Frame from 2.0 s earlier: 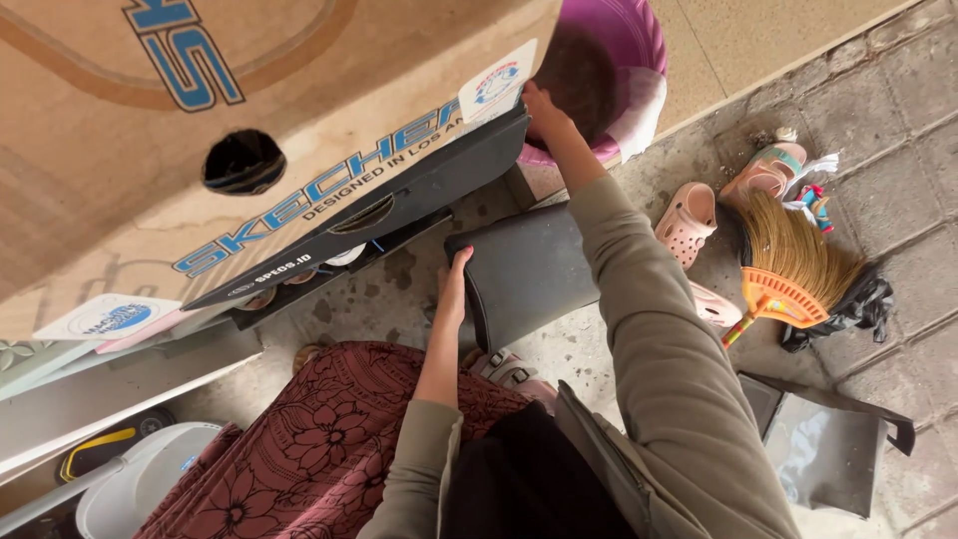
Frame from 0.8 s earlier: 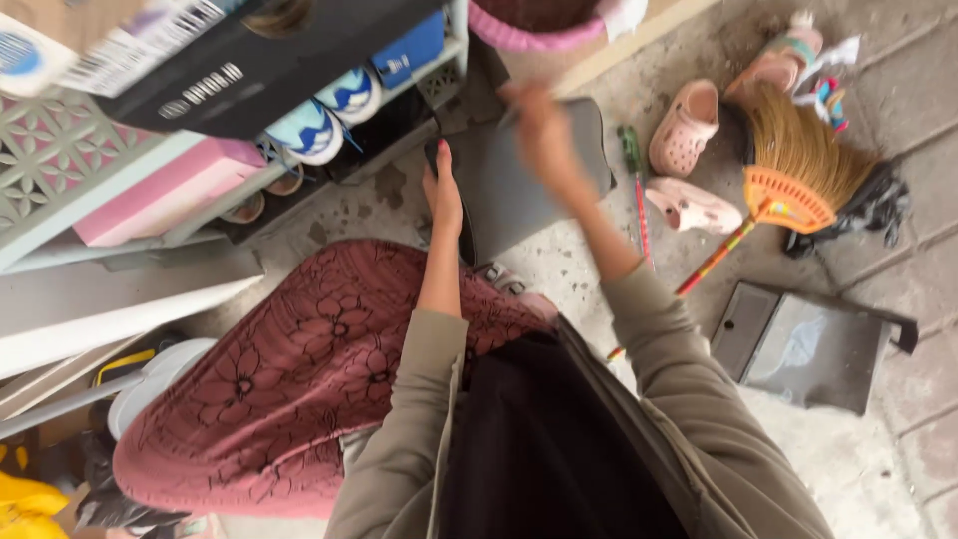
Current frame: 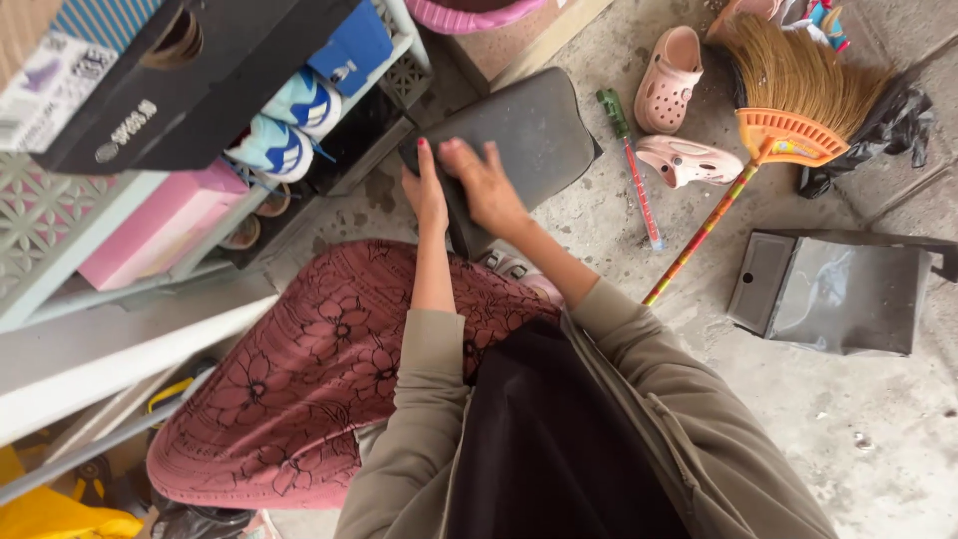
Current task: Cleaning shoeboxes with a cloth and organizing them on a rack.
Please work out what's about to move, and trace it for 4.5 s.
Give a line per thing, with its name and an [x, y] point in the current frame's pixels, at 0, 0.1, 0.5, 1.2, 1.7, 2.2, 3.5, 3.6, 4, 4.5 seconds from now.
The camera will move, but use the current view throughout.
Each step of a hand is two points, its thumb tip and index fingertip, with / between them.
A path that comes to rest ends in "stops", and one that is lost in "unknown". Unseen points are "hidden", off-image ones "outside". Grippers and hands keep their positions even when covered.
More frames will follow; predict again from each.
black plastic shoebox: [512, 154] [496, 162] [503, 154] [490, 152] [503, 144] [511, 140] [505, 155] [499, 154] [487, 144] [492, 143]
small grey wiping cloth: hidden hidden hidden hidden hidden hidden [515, 103] [525, 107] [490, 94] [446, 205]
left hand: [420, 142]/[419, 142] [416, 148]/[409, 146] [410, 143]/[405, 145] [417, 140]/[403, 132] [427, 162]/[418, 131] [439, 171]/[431, 138] [434, 165]/[437, 161] [434, 168]/[439, 168] [409, 151]/[395, 149] [398, 154]/[397, 155]
right hand: [471, 180]/[449, 143] [517, 156]/[498, 114] [490, 175]/[464, 130] [530, 92]/[523, 56] [451, 140]/[444, 101] [441, 142]/[414, 109] [535, 119]/[515, 105] [546, 117]/[527, 101] [506, 126]/[495, 90] [462, 235]/[442, 203]

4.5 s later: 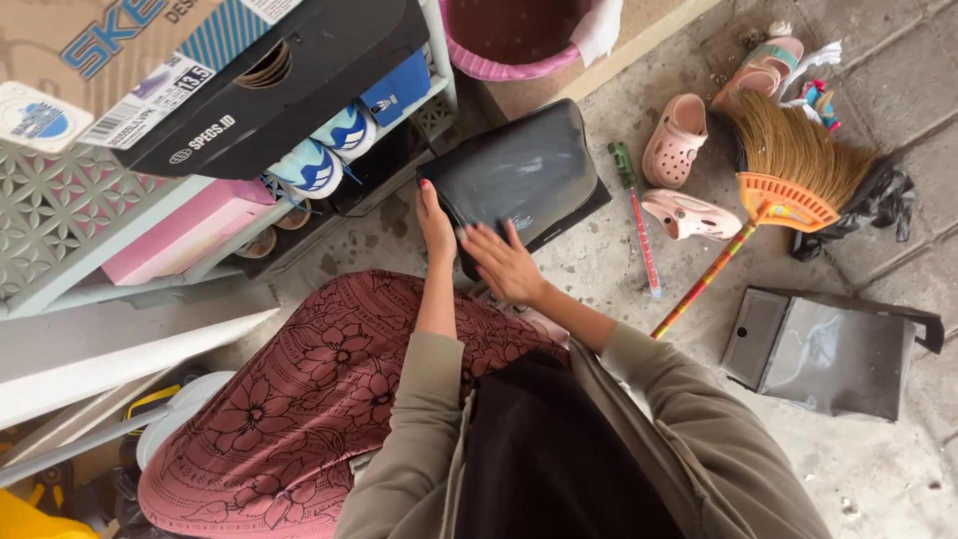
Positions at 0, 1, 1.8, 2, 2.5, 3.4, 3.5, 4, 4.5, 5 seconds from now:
small grey wiping cloth: [465, 235] [539, 159] [490, 167] hidden hidden hidden hidden [530, 197] hidden hidden
left hand: [423, 183]/[419, 183] [444, 174]/[420, 175] [437, 169]/[421, 170] [433, 173]/[422, 181] [434, 180]/[430, 204] [431, 172]/[442, 190] [436, 175]/[450, 188] [480, 172]/[425, 189] [477, 179]/[423, 188] [465, 186]/[417, 174]
right hand: [477, 266]/[462, 234] [529, 192]/[539, 158] [484, 208]/[492, 168] [469, 300]/[471, 243] [546, 206]/[564, 179] [545, 226]/[557, 203] [548, 220]/[559, 197] [509, 234]/[529, 196] [559, 144]/[578, 124] [473, 183]/[488, 159]

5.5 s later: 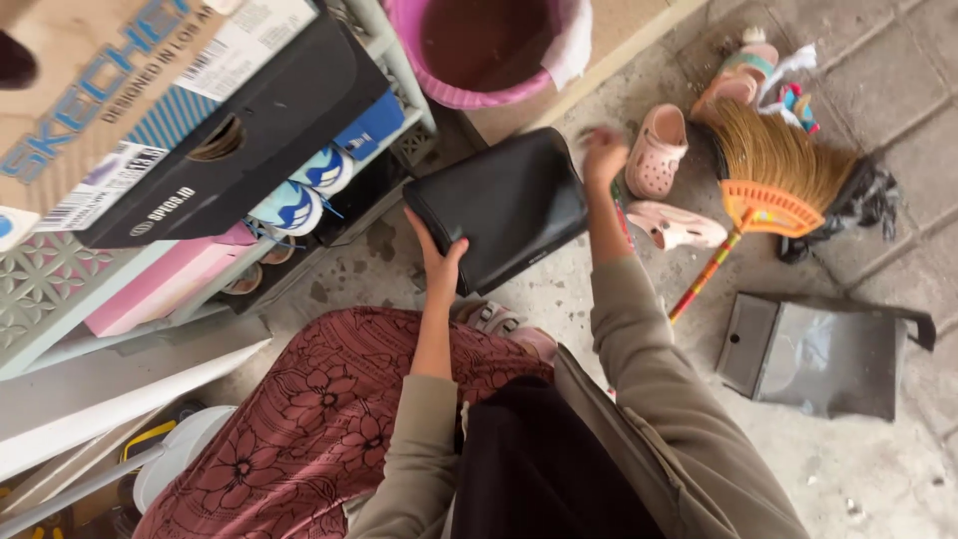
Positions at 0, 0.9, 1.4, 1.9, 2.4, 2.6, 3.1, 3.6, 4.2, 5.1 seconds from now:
black plastic shoebox: [497, 207] [496, 213] [490, 210] [496, 210] [500, 210] [496, 210] [493, 206] [517, 199] [491, 234] [498, 233]
small grey wiping cloth: hidden hidden hidden hidden hidden hidden hidden [466, 192] [546, 169] [577, 205]
left hand: [462, 234]/[406, 204] [452, 242]/[434, 202] [452, 237]/[437, 199] [455, 237]/[439, 202] [456, 234]/[440, 197] [458, 235]/[439, 197] [440, 208]/[419, 207] [447, 209]/[437, 199] [440, 241]/[427, 221] [437, 242]/[427, 226]
right hand: [598, 129]/[597, 129] [491, 74]/[492, 65] [479, 66]/[497, 64] [493, 47]/[510, 47] [481, 80]/[503, 68] [476, 53]/[499, 61] [492, 56]/[483, 63] [464, 228]/[457, 193] [529, 190]/[540, 161] [566, 206]/[575, 189]

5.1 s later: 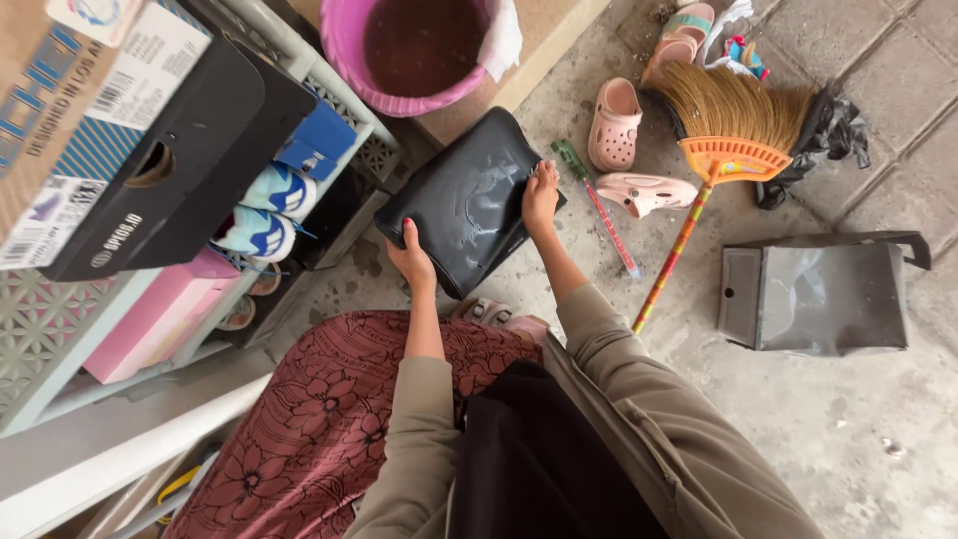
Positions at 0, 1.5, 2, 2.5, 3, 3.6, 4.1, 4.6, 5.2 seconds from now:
black plastic shoebox: [464, 202] [457, 208] [474, 205] [488, 188] [487, 191] [486, 203] [481, 207] [479, 210] [480, 201]
small grey wiping cloth: [542, 168] [472, 155] [435, 171] [394, 215] [404, 230] [458, 171] [496, 129] [535, 132] [575, 135]
left hand: [405, 220]/[395, 209] [406, 227]/[399, 216] [439, 232]/[422, 217] [444, 234]/[430, 219] [444, 233]/[414, 211] [452, 238]/[428, 216] [437, 232]/[423, 216] [437, 234]/[422, 216] [412, 222]/[411, 219]
right hand: [531, 170]/[537, 152] [476, 180]/[479, 151] [455, 177]/[451, 163] [407, 251]/[402, 233] [420, 250]/[400, 229] [522, 134]/[513, 123] [488, 137]/[494, 117] [497, 139]/[513, 147] [567, 126]/[571, 125]

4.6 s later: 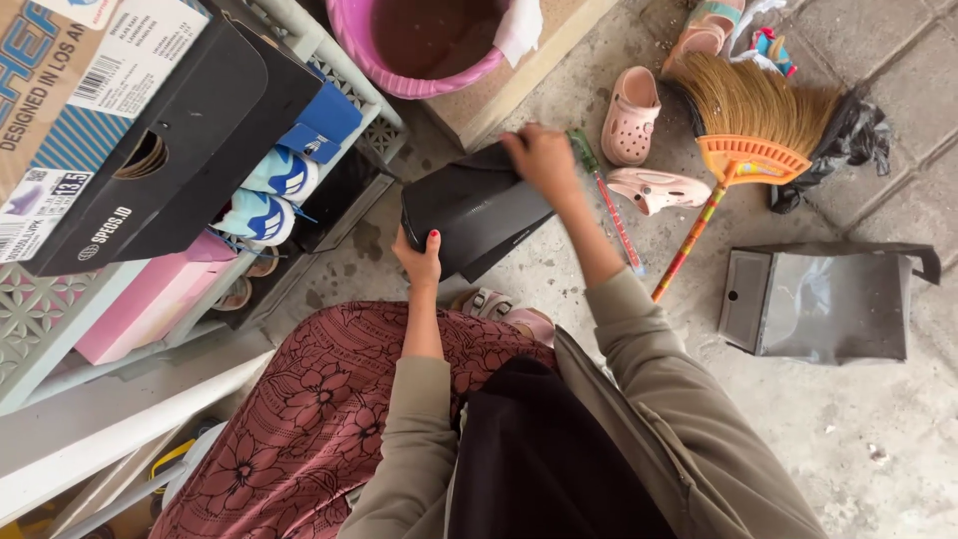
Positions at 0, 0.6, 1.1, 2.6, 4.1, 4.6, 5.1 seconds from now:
black plastic shoebox: [479, 207] [481, 197] [477, 183] [385, 324] outside stops
small grey wiping cloth: [542, 127] [583, 132] [425, 212] hidden [319, 258] hidden hidden
black Nevada cardboard shoebox: [506, 249] [506, 249] [506, 249] [506, 249] [506, 249] [474, 230] [469, 223]
left hand: [435, 231]/[421, 209] [409, 214]/[408, 210] [387, 204]/[393, 202] [175, 350]/[256, 297] [296, 257]/[303, 242] [440, 243]/[418, 254] [405, 241]/[388, 218]
right hand: [502, 135]/[518, 142] [576, 122]/[579, 121] [440, 247]/[430, 210] [547, 249]/[530, 243] [298, 251]/[281, 241] [549, 174]/[555, 174] [577, 188]/[575, 191]

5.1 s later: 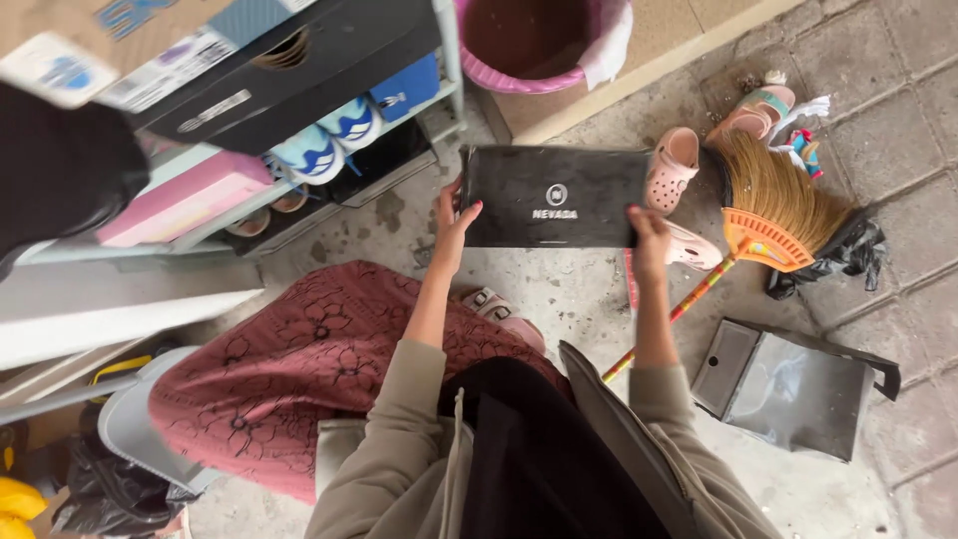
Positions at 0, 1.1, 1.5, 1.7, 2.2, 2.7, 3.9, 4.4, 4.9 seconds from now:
small grey wiping cloth: hidden hidden hidden hidden [168, 190] [154, 198] [169, 260] [195, 267] [110, 51]
black Nevada cardboard shoebox: [554, 198] outside outside outside outside outside outside outside outside
left hand: [477, 201]/[461, 179] [79, 332]/[74, 326] [79, 291]/[47, 333] [86, 264]/[61, 319] [18, 177]/[6, 245] [2, 177]/[7, 224] outside [2, 246]/[1, 276] outside

